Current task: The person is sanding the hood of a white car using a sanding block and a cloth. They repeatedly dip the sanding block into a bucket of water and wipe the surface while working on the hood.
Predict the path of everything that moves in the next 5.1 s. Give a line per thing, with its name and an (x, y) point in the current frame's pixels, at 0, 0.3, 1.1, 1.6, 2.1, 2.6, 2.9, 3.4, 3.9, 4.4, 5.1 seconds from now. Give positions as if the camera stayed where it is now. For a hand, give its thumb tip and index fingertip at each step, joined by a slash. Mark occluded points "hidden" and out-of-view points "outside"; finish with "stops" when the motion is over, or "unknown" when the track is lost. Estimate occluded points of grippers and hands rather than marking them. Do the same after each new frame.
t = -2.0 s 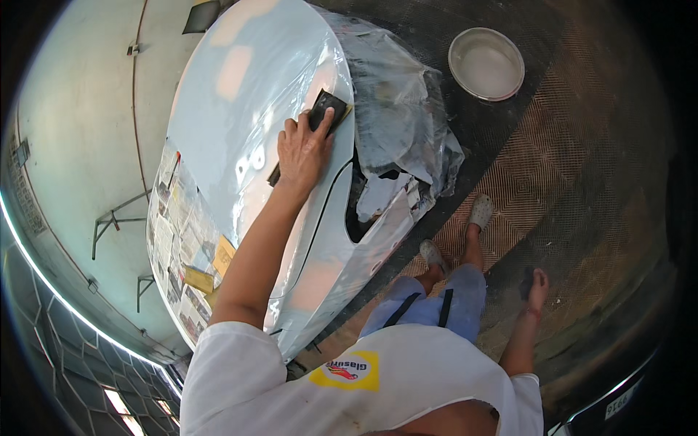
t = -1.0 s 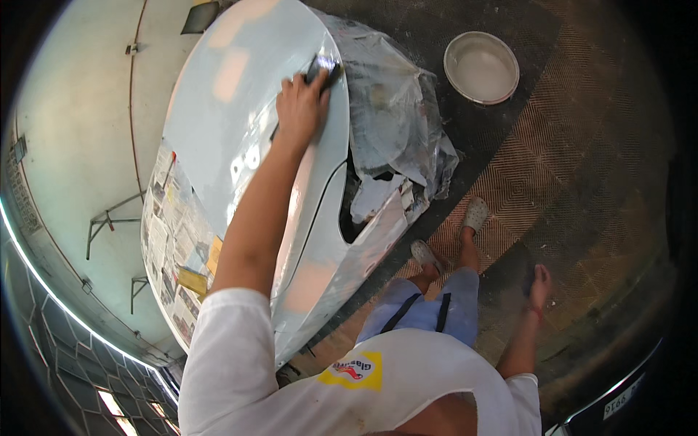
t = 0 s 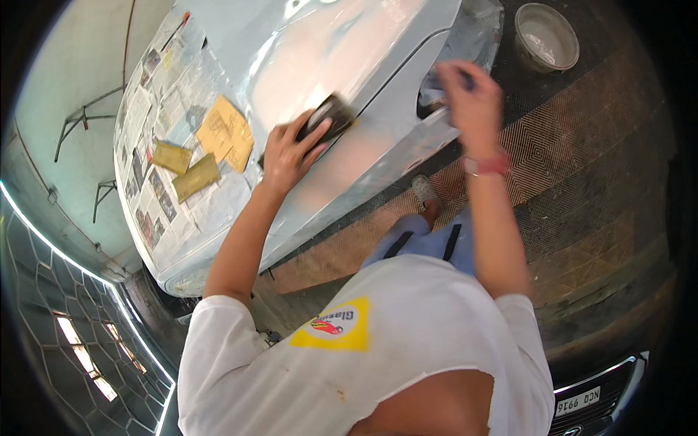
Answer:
long black sanding block: (309, 134) (310, 99) (306, 126) (313, 135) (324, 126) (356, 65) (380, 12) outside outside outside (396, 0)
dark blue cloth: (449, 81) (264, 77) (482, 305) (515, 279) (507, 274) (510, 266) (515, 259) (521, 255) (540, 239) (535, 246) (468, 42)
left hand: (321, 147)/(331, 122) (326, 120)/(329, 89) (320, 137)/(328, 114) (326, 142)/(332, 120) (340, 131)/(348, 110) (373, 74)/(383, 47) (404, 17)/outside outside outside outside outside
right hand: (440, 68)/(436, 63) (242, 78)/(258, 79) (497, 294)/(492, 299) (526, 268)/(523, 273) (516, 262)/(515, 266) (520, 253)/(518, 258) (524, 247)/(522, 253) (528, 243)/(524, 250) (544, 227)/(540, 234) (541, 231)/(538, 237) (484, 42)/(490, 19)

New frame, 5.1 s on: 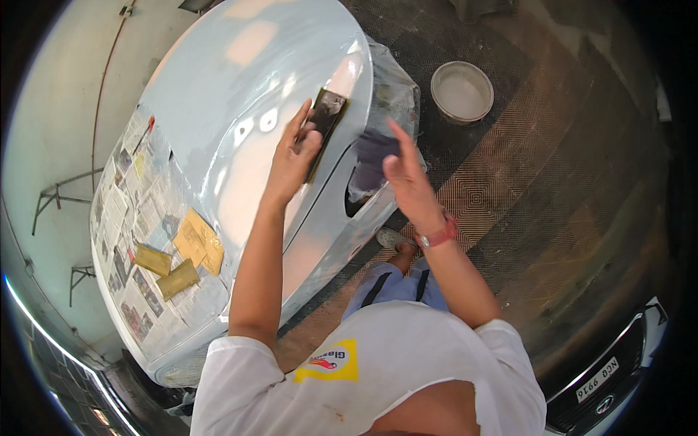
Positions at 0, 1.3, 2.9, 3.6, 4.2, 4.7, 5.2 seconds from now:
long black sanding block: (317, 133) (319, 142) (327, 155) (371, 96) (326, 153) (302, 176) (328, 145)
dark blue cloth: (373, 158) (256, 230) (255, 230) (256, 221) (211, 261) (226, 295) (260, 180)
left hand: (321, 133)/(307, 103) (263, 240)/(259, 220) (265, 240)/(259, 219) (265, 232)/(259, 211) (221, 252)/(211, 253) (221, 281)/(216, 272) (265, 192)/(258, 193)
right hand: (383, 157)/(391, 129) (308, 146)/(311, 109) (315, 157)/(308, 121) (350, 86)/(355, 58) (304, 138)/(308, 106) (292, 184)/(272, 165) (342, 153)/(318, 180)

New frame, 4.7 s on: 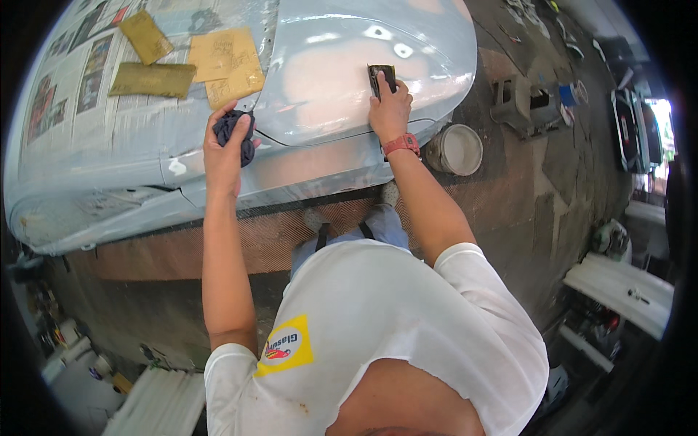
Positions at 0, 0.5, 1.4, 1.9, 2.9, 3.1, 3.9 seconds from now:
long black sanding block: (386, 104) (419, 105) (386, 100) (356, 105) (336, 81) (321, 85) (339, 68)
dark blue cloth: (234, 135) (385, 77) (404, 311) (404, 295) (395, 291) (399, 290) (401, 298)
left hand: (254, 114)/(245, 102) (378, 87)/(369, 82) (399, 302)/(396, 306) (408, 288)/(403, 294) (400, 284)/(394, 290) (405, 283)/(399, 289) (402, 289)/(396, 295)
right hand: (369, 100)/(373, 75) (416, 117)/(391, 117) (392, 108)/(367, 116) (357, 112)/(327, 122) (338, 91)/(311, 90) (316, 93)/(290, 88) (337, 79)/(313, 75)

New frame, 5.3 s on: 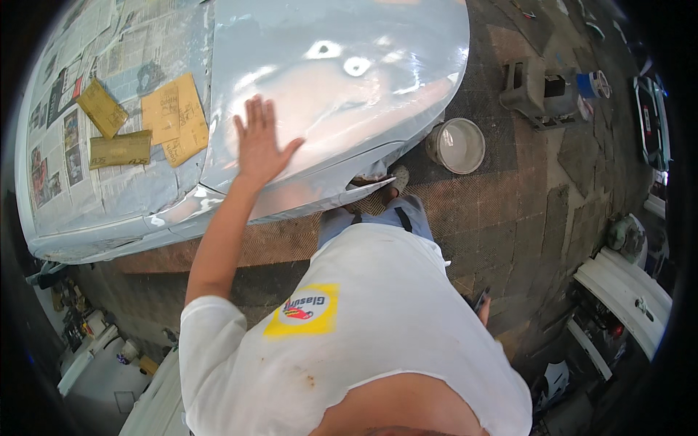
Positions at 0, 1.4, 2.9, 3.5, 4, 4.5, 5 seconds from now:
long black sanding block: (479, 302) (435, 322) hidden (270, 372) (259, 377) (246, 369) (259, 365)
dark blue cloth: hidden hidden hidden (263, 361) (252, 368) (239, 361) (249, 358)
left hand: (300, 139)/(266, 101) (281, 139)/(255, 104) (200, 256)/(200, 248) (175, 265)/(180, 264) (177, 254)/(182, 252) (178, 254)/(183, 252) (182, 249)/(186, 246)
right hand: (490, 288)/(475, 286) (437, 318)/(429, 316) (298, 368)/(303, 367) (268, 366)/(285, 369) (257, 371)/(272, 375) (244, 366)/(258, 371) (258, 359)/(269, 363)

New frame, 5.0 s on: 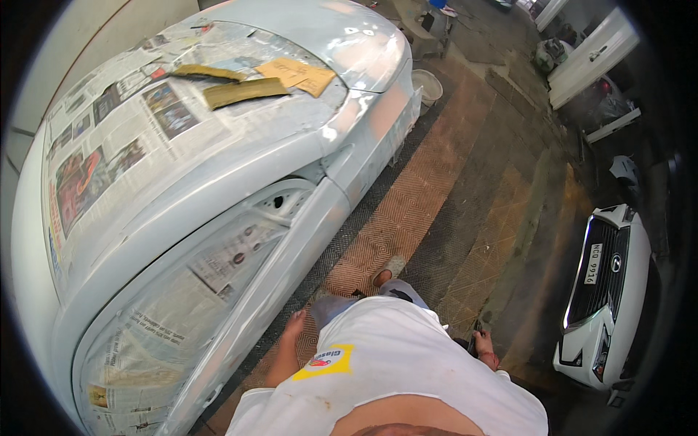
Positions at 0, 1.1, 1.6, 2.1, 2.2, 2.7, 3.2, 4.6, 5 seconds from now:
long black sanding block: (477, 338) (439, 74) (344, 44) stops
dark blue cloth: (462, 344) (457, 123) (551, 181) (537, 158) (534, 141) (512, 71) (516, 87) hidden hidden
left hand: (303, 308)/(302, 310) (436, 98)/(415, 82) (330, 60)/(321, 44) (368, 77)/(349, 61) (377, 80)/(356, 65) (379, 81)/(354, 81) (375, 80)/(356, 91) outside/(379, 4) outside
right hand: (472, 329)/(481, 327) (472, 114)/(467, 106) (566, 175)/(553, 169) (546, 151)/(538, 152) (541, 135)/(534, 135) (515, 64)/(509, 65) (513, 81)/(511, 86) (412, 2)/(412, 3) outside/(392, 1)

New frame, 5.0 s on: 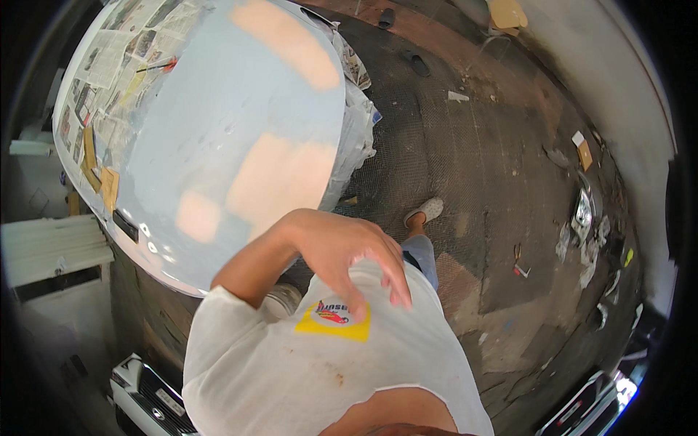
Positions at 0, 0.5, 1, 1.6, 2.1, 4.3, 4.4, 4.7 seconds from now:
dark blue cloth: hidden (556, 208) (542, 147) (519, 87) (493, 51) (247, 317) (245, 320) (255, 318)
left hand: (366, 316)/(402, 305) (562, 80)/(552, 75) outside outside unknown
right hand: (428, 331)/(430, 330) (553, 198)/(554, 196) (529, 190)/(529, 188) (509, 81)/(508, 79) (482, 49)/(480, 48) (232, 321)/(241, 311) (229, 322)/(238, 313) (241, 321)/(246, 307)

